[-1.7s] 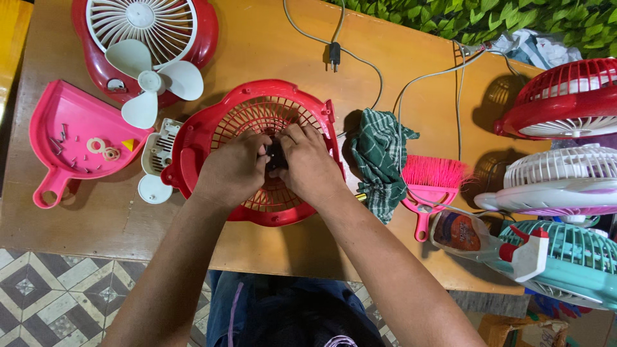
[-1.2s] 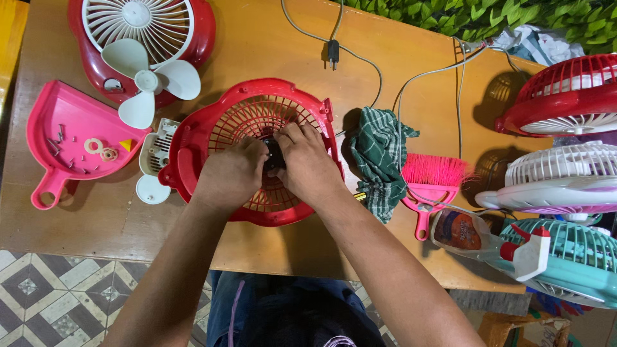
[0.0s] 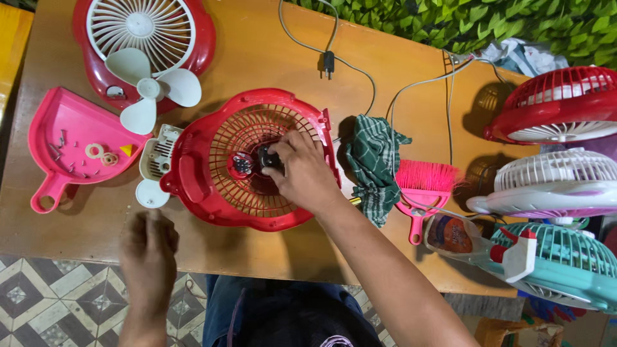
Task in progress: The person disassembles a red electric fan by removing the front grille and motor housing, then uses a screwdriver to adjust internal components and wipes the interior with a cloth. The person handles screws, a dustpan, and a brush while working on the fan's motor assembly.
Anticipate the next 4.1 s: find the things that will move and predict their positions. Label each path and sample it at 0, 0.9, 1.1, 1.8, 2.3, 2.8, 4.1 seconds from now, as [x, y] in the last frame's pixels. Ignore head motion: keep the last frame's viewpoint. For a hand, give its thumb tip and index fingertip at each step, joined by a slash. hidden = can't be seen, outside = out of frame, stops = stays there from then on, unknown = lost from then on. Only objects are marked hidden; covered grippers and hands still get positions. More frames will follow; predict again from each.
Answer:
left hand: [164, 209]/[174, 219] [211, 214]/[189, 212] [254, 199]/[239, 169] [253, 176]/[256, 145] [250, 174]/[255, 154] [252, 178]/[256, 157] [255, 173]/[256, 166]

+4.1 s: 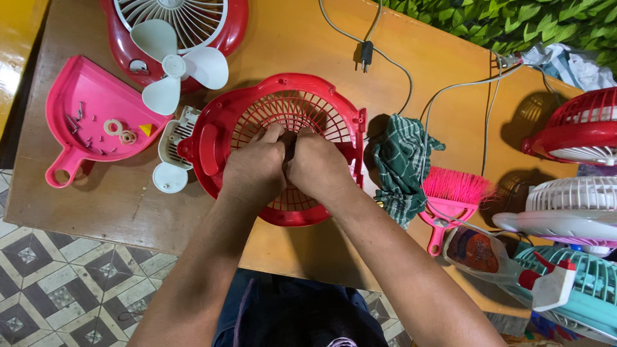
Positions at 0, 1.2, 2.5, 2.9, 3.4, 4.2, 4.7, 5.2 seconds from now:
red fan rear housing with motor: [278, 150] [286, 151] [307, 151] [303, 159] [285, 169] [276, 162] [281, 161] [278, 157]
left hand: [277, 167]/[278, 160] [294, 159]/[294, 154] [261, 142]/[257, 142] [202, 206]/[199, 212] [207, 208]/[199, 197] [209, 209]/[203, 200] stops
right hand: [291, 158]/[299, 147] [358, 221]/[355, 219] [351, 197]/[343, 210] [340, 189]/[344, 180] [296, 177]/[299, 166] [300, 177]/[296, 170] [289, 151]/[290, 147] [307, 145]/[309, 138]

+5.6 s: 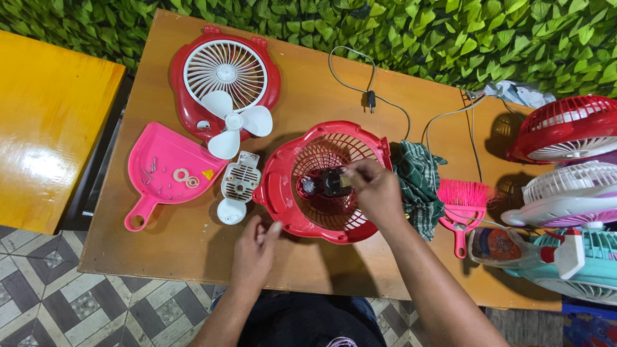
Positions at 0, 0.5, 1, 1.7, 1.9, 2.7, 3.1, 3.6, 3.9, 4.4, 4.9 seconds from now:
red fan rear housing with motor: [326, 182] [321, 182] [326, 183] [326, 183] [326, 183] [322, 182] [321, 180] [326, 178] [327, 177] [330, 175] [331, 170]
left hand: [275, 225]/[269, 224] [281, 215]/[287, 225] [284, 216]/[289, 229] [286, 217]/[289, 234] [286, 218]/[289, 234] [320, 207]/[320, 189] [315, 194]/[316, 188] [330, 192]/[328, 165] [328, 188]/[331, 176] [326, 186]/[329, 178] [325, 170]/[324, 169]
right hand: [347, 172]/[347, 171] [365, 160]/[366, 157] [423, 147]/[421, 140] [333, 188]/[335, 181] [333, 187]/[337, 182] [333, 188]/[336, 183] [333, 186]/[332, 184] [358, 192]/[356, 178] [398, 198]/[403, 193] [372, 203]/[370, 184] [347, 190]/[345, 165]

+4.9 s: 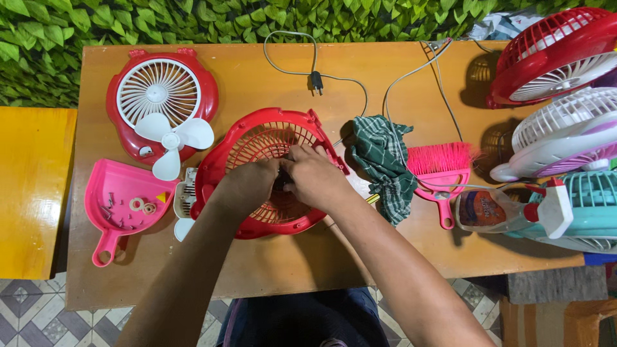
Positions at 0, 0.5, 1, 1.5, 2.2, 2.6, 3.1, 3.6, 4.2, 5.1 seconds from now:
red fan rear housing with motor: [272, 173] [272, 177] [275, 177] [273, 178] [266, 183] [262, 187] [257, 187] [260, 188] [254, 189] [247, 194]
left hand: [268, 175]/[269, 174] [280, 169]/[276, 170] [268, 165]/[270, 163] [236, 156]/[243, 157] [195, 193]/[205, 191] [145, 213]/[159, 213] [145, 275]/[144, 272] [180, 284]/[166, 268] [236, 228]/[247, 239] [160, 296]/[151, 277]
right hand: [290, 192]/[283, 166] [290, 193]/[288, 175] [290, 193]/[284, 168] [288, 196]/[281, 166] [281, 200]/[281, 179] [280, 201]/[277, 172] [269, 187]/[272, 179] [295, 164]/[290, 176] [288, 178]/[294, 181] [207, 273]/[214, 266]

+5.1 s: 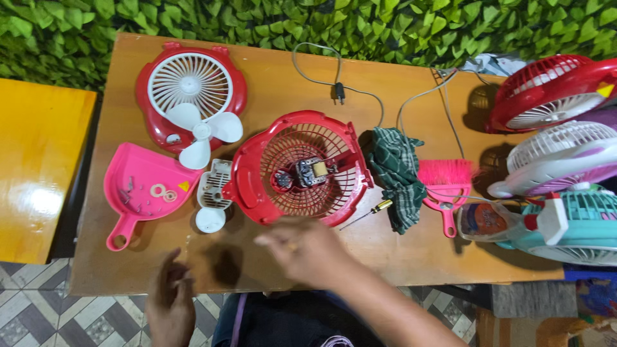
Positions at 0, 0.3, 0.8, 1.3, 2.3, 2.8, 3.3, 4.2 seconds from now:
red fan rear housing with motor: [299, 170] [299, 170] [300, 172] [299, 175] [299, 171] [300, 169] [306, 168] [316, 164]
left hand: [186, 273]/[177, 255] [156, 289]/[145, 264] [164, 284]/[154, 257] [284, 238]/[278, 212] [299, 186]/[299, 187] [313, 186]/[305, 165] [303, 181]/[310, 170] [308, 170]/[313, 167]
right hand: [258, 244]/[262, 238] [354, 187]/[355, 179] [309, 176]/[313, 167] [311, 175]/[317, 169] [316, 183]/[318, 167] [349, 172]/[351, 165] [370, 202]/[379, 194] [356, 218]/[348, 203]

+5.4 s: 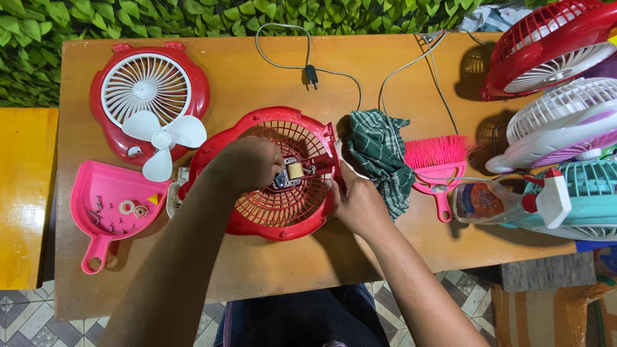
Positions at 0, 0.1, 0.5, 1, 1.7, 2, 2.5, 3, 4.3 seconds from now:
left hand: [276, 171]/[276, 169] [278, 168]/[272, 168] [274, 172]/[270, 163] [275, 173]/[274, 170] [280, 195]/[280, 188] [272, 186]/[266, 185] [282, 162]/[277, 160] [257, 181]/[250, 179] [259, 154]/[259, 155]

